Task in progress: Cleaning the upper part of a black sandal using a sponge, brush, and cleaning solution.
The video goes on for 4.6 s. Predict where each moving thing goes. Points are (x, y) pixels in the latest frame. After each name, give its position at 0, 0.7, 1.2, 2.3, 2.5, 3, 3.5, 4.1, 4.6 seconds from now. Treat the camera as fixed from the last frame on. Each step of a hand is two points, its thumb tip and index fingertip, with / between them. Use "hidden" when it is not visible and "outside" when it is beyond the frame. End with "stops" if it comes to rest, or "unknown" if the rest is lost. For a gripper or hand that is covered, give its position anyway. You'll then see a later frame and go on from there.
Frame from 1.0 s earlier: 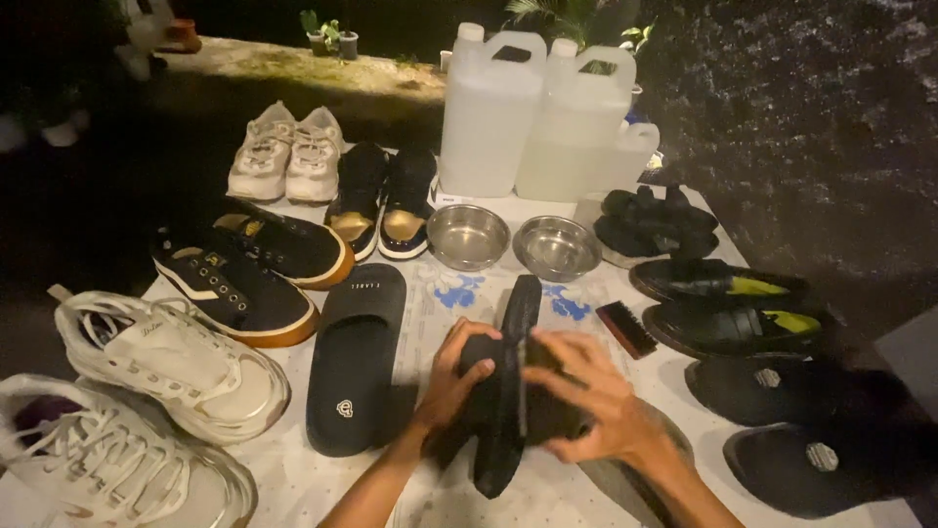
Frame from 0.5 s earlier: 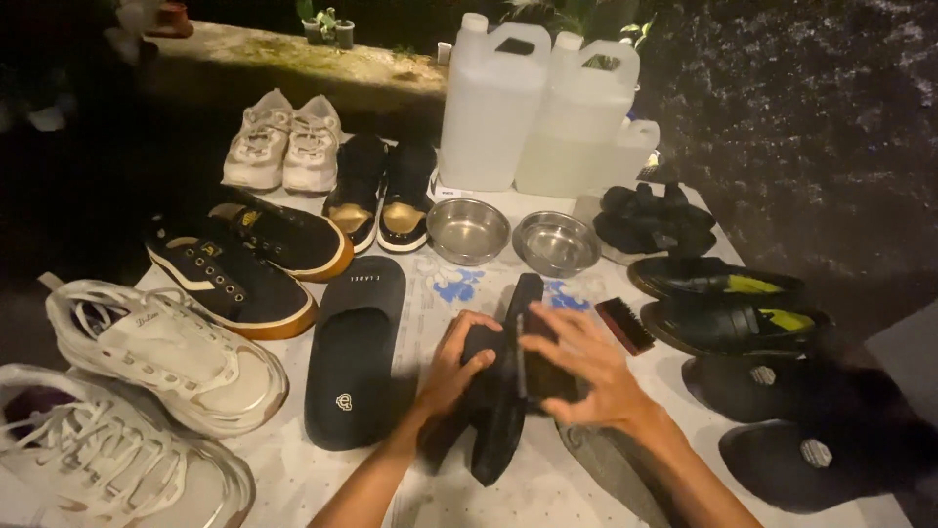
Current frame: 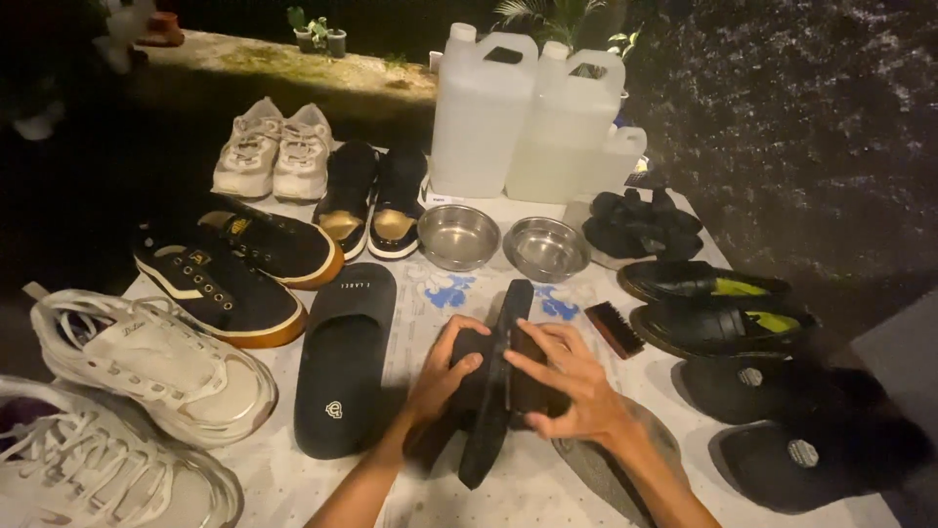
black slide sandal: (491, 384) (497, 389) (508, 392) (503, 394) (502, 397) (504, 408) (482, 398) (488, 399) (491, 404)
dark scrubbing sponge: (533, 375) (563, 320) (561, 333) (557, 380) (543, 388) (565, 359) (539, 370) (567, 324) (566, 317)
left hand: (477, 357)/(486, 337) (487, 356)/(492, 339) (504, 358)/(507, 344) (502, 354)/(503, 338) (501, 362)/(504, 343) (509, 382)/(519, 363) (489, 366)/(498, 351) (504, 370)/(509, 358) (508, 375)/(510, 361)
right hand: (521, 416)/(511, 358) (548, 333)/(557, 293) (544, 343)/(549, 300) (550, 428)/(530, 352) (540, 441)/(515, 373) (555, 395)/(548, 330) (524, 402)/(529, 337) (557, 336)/(562, 296) (555, 333)/(557, 298)

